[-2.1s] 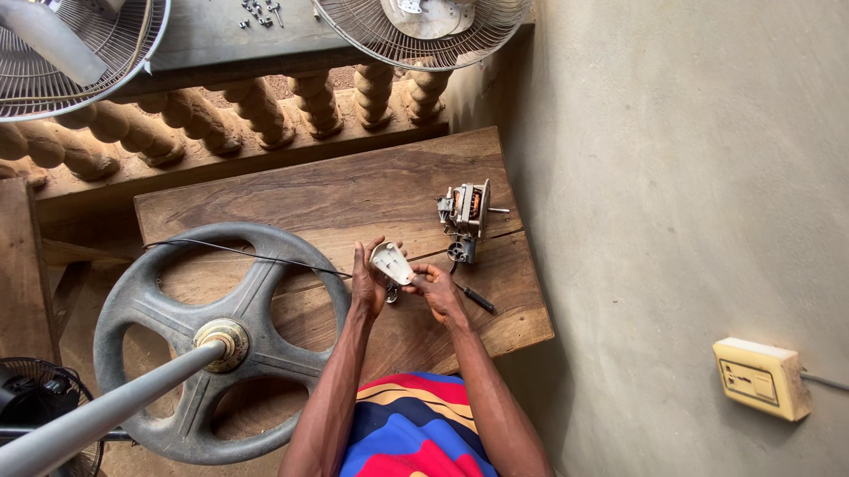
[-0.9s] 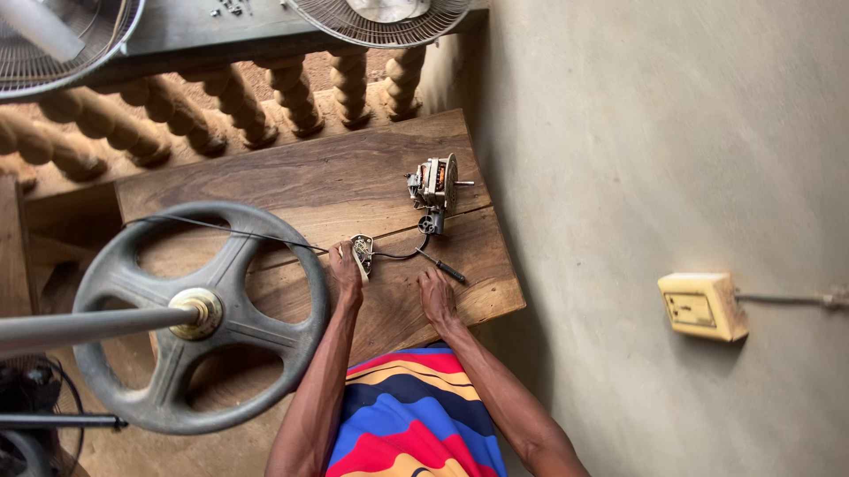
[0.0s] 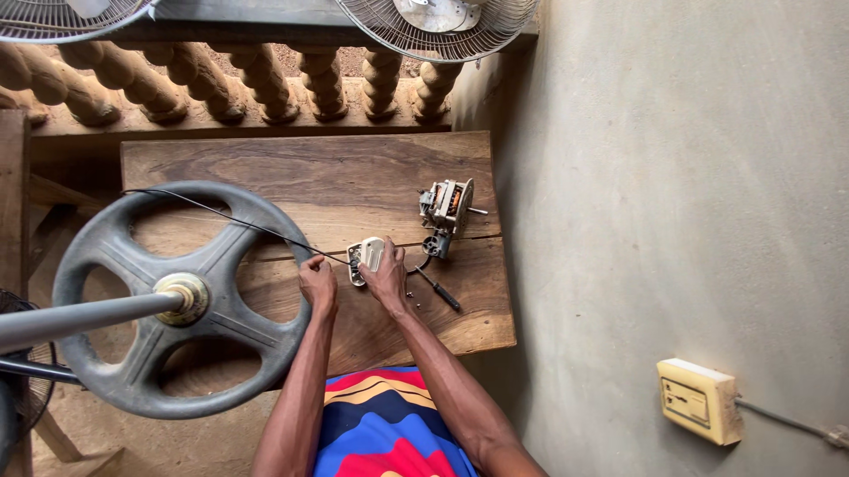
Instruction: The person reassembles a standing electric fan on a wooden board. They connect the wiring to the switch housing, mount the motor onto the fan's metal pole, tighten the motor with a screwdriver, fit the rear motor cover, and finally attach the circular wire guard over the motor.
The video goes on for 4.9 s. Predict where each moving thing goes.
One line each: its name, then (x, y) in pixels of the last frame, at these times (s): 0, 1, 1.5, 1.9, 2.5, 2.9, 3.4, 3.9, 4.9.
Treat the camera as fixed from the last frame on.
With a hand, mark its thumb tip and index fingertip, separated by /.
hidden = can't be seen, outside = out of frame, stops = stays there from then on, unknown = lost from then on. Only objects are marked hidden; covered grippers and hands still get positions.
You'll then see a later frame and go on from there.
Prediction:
white plastic switch cover: (373, 253) (359, 261) (351, 261) (346, 263) (348, 265) (345, 261) (343, 263) (343, 259) (341, 256)
black power cord: (252, 227) (232, 228) stops
left hand: (325, 251)/(320, 248) (362, 256)/(359, 247) (351, 249)/(355, 237) (353, 245)/(357, 238) (355, 251)/(354, 241) (352, 245)/(346, 233) (349, 242)/(343, 234) (346, 239)/(344, 231) (342, 238)/(336, 228)
right hand: (353, 259)/(387, 224) (353, 277)/(373, 236) (375, 253)/(383, 248) (404, 291)/(412, 280) (372, 253)/(373, 249) (347, 249)/(354, 244) (410, 279)/(416, 274) (397, 288)/(401, 286) (392, 261)/(397, 258)

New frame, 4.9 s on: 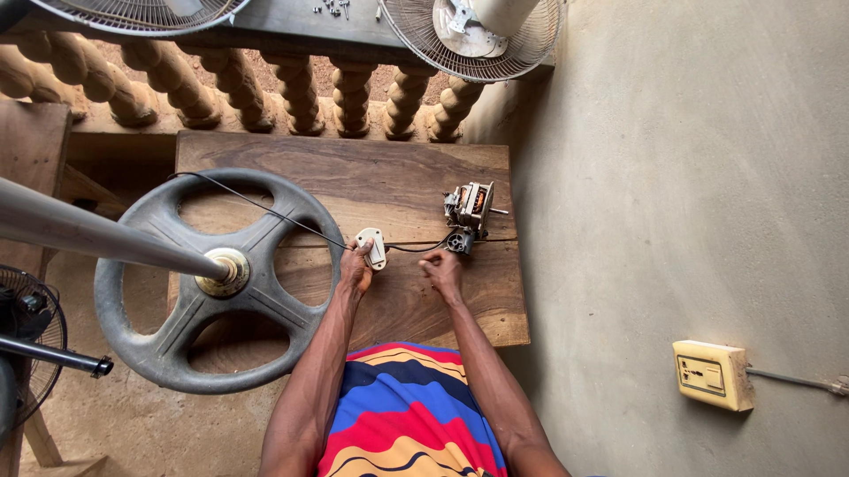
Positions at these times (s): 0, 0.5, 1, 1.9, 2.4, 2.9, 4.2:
black-handled screwdriver: (504, 242) (504, 242) (504, 242) (504, 242) (515, 238) (503, 262) (424, 249)
left hand: (375, 228)/(368, 221) (380, 233)/(371, 225) (380, 233)/(366, 226) (368, 235)/(379, 233) (361, 234)/(376, 233) (383, 245)/(377, 235) (389, 243)/(371, 230)
right hand: (417, 255)/(421, 253) (414, 271)/(420, 268) (364, 238)/(367, 232) (467, 272)/(467, 272) (475, 247)/(488, 219) (469, 275)/(473, 262) (407, 258)/(407, 254)

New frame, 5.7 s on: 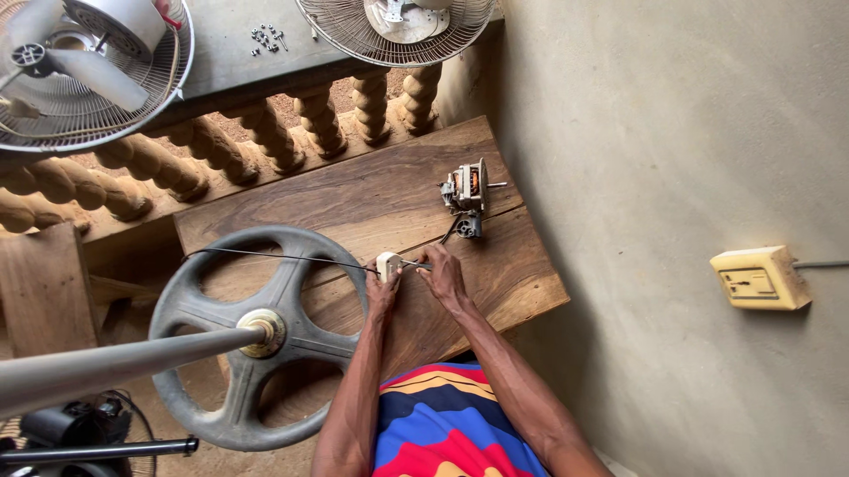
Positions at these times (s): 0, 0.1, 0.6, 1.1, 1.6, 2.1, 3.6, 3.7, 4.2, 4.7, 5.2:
black-handled screwdriver: (423, 266) (418, 264) (420, 258) (411, 255) (406, 241) (410, 254) (408, 265) (406, 263) (402, 262) stops
left hand: (405, 255)/(385, 241) (405, 255)/(386, 241) (404, 253)/(385, 238) (396, 248)/(377, 237) (389, 245)/(369, 237) (397, 249)/(380, 233) stops
right hand: (414, 268)/(423, 259) (414, 256)/(427, 261) (411, 257)/(428, 254) (410, 253)/(415, 242) (405, 247)/(412, 241) (406, 256)/(418, 250) (398, 259)/(413, 260) (400, 253)/(411, 266) (399, 254)/(403, 252) (399, 249)/(406, 248) (392, 250)/(401, 250)

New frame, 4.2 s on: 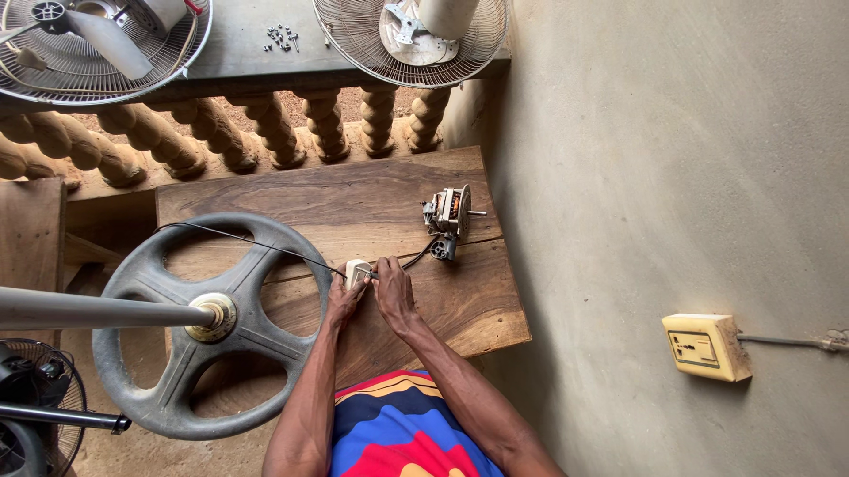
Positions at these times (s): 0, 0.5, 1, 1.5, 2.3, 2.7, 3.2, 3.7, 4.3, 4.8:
black-handled screwdriver: (374, 276) (371, 270) (371, 270) (376, 271) (377, 278) (373, 295) (364, 298) (362, 298) (361, 300) hidden
left hand: (375, 270)/(361, 251) (373, 269)/(360, 252) (372, 267)/(361, 250) (374, 270)/(363, 254) (360, 255)/(352, 245) stops
right hand: (371, 267)/(376, 266) (372, 263)/(379, 263) (365, 262)/(374, 264) (369, 267)/(377, 263) (374, 277)/(380, 277) (371, 297)/(376, 290) (368, 300)/(373, 291) (373, 296)/(370, 287) (360, 300)/(371, 296) (361, 297)/(367, 294)

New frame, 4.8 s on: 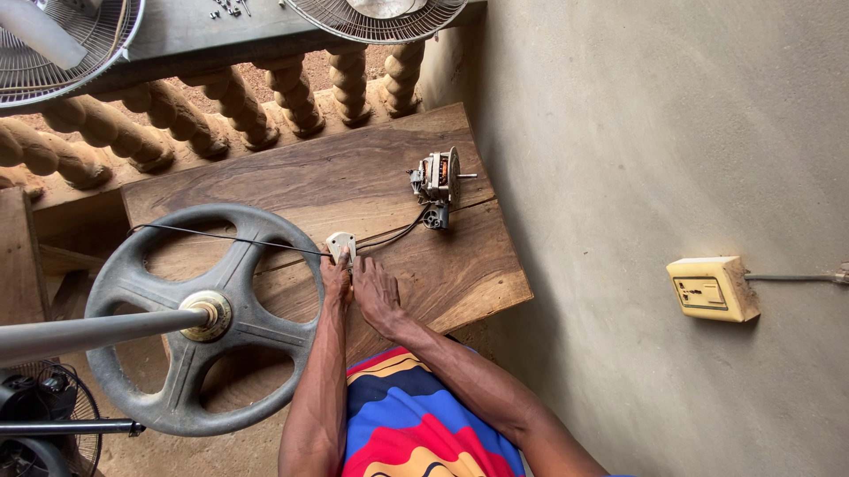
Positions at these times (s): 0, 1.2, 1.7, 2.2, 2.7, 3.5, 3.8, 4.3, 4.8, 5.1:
white plastic switch cover: (342, 248) (345, 249) (345, 248) (345, 246) (343, 246) (346, 246) (344, 248) (319, 202) (299, 199) (299, 199)
black-handled screwdriver: hidden (357, 276) (354, 276) (355, 275) (354, 276) (352, 277) (355, 284) (396, 258) (407, 251) (391, 265)
left hand: (348, 231)/(336, 220) (350, 234)/(337, 220) (351, 233)/(338, 218) (349, 231)/(337, 217) (348, 230)/(335, 216) (345, 233)/(334, 222) (347, 231)/(335, 219) (322, 202)/(286, 184) (356, 223)/(359, 221) (393, 240)/(397, 241)
right hand: (353, 271)/(360, 267) (356, 270)/(366, 274) (354, 273)/(358, 289) (352, 269)/(351, 283) (351, 273)/(350, 268) (350, 264)/(347, 272) (347, 276)/(348, 287) (389, 261)/(387, 266) (397, 254)/(400, 261) (378, 278)/(371, 265)

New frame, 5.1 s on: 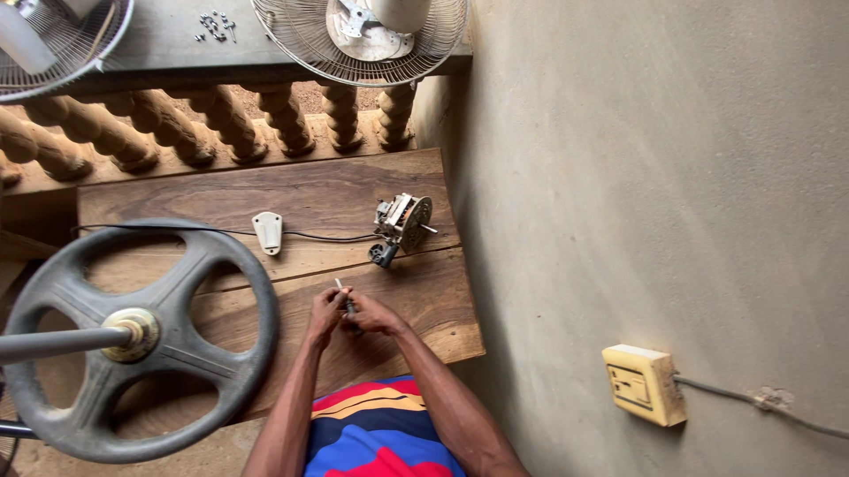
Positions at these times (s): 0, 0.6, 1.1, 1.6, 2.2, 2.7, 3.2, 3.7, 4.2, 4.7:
black-handled screwdriver: (348, 303) (281, 332) (265, 335) (61, 390) outside outside outside (113, 304) (169, 323) (283, 308)
grey fan stand with pole and round base: (129, 335) (129, 335) (129, 335) (129, 335) (24, 338) outside outside outside (36, 361) (40, 368)
left hand: (352, 278)/(358, 279) (265, 310)/(281, 313) (241, 314)/(265, 328) (66, 362)/(41, 358) outside outside (19, 282)/(26, 263) (142, 303)/(145, 298) (195, 333)/(193, 307) (323, 321)/(319, 298)
right hand: (331, 315)/(327, 300) (345, 297)/(339, 295) (326, 309)/(323, 308) (330, 292)/(326, 291) (260, 288)/(258, 287) (326, 197)/(298, 199) (414, 221)/(377, 162) (335, 279)/(332, 274) (363, 278)/(366, 274) (364, 296)/(371, 282)

